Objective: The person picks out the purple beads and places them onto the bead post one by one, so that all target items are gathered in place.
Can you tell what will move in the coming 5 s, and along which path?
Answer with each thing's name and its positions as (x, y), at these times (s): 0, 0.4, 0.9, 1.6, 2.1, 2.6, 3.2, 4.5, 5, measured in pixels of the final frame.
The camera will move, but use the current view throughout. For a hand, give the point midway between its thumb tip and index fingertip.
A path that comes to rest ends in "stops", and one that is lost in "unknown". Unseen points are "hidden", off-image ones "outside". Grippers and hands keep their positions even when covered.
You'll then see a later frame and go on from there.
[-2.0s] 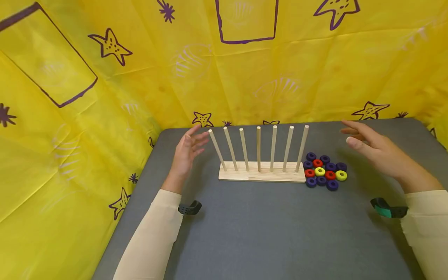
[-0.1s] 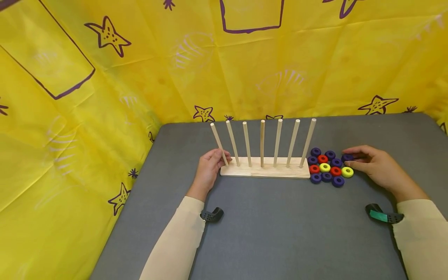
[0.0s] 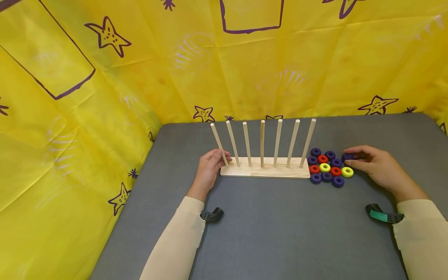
purple ring bead: (348, 157) (350, 155) (345, 147) (341, 138) (335, 132) (329, 123) (319, 118) (314, 123) (301, 165)
right hand: (345, 157) (346, 154) (341, 147) (338, 140) (332, 134) (328, 127) (318, 122) (312, 126) (312, 126)

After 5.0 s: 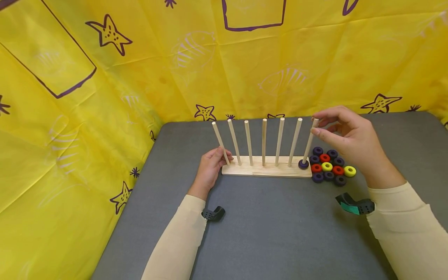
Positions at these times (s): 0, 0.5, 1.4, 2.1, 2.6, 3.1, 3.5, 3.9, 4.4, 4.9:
purple ring bead: (332, 154) (332, 154) (332, 154) (332, 154) (332, 154) (332, 152) (334, 151) (336, 149) (338, 148) (339, 147)
right hand: (314, 124) (321, 126) (349, 122) (344, 133) (335, 145) (332, 149) (335, 149) stops

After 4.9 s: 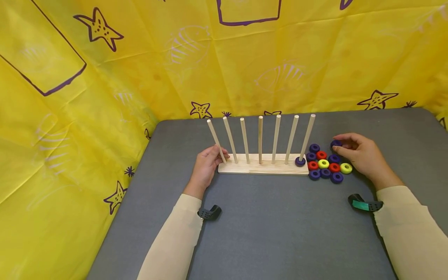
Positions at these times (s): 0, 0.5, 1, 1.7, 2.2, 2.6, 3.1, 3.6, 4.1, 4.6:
purple ring bead: (336, 145) (337, 144) (338, 142) (335, 136) (332, 128) (334, 122) (331, 117) (324, 110) (318, 113) (316, 114)
right hand: (333, 144) (334, 144) (334, 142) (332, 136) (329, 128) (331, 122) (330, 118) (323, 111) (318, 115) (315, 117)

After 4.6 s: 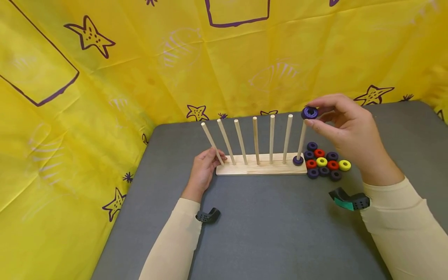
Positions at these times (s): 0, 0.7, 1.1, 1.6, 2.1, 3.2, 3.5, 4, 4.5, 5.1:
purple ring bead: (310, 113) (307, 115) (298, 157) stops
right hand: (309, 115) (305, 118) (306, 120) (307, 120) (317, 113) (337, 112) (334, 121) (335, 133) (336, 141) (332, 151)

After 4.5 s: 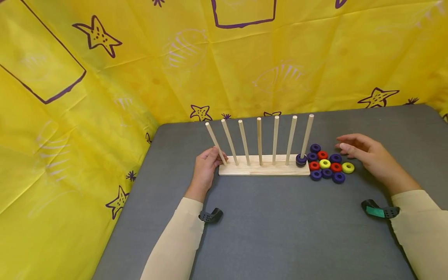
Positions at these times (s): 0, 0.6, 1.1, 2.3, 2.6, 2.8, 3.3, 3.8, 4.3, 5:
purple ring bead: (335, 159) (335, 157) (337, 155) (339, 150) (339, 149) (339, 147) (338, 144) (338, 141) (332, 143) (328, 133)
right hand: (340, 143) (335, 153) (335, 153) (337, 149) (336, 149) (336, 149) (337, 146) (338, 143) (332, 145) (328, 137)

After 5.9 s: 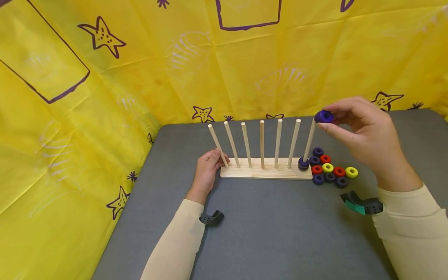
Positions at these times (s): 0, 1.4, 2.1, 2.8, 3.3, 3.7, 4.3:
purple ring bead: (324, 117) (314, 123) (305, 158) stops
right hand: (324, 120) (312, 127) (313, 127) (328, 114) (330, 115) (326, 123) (323, 132)

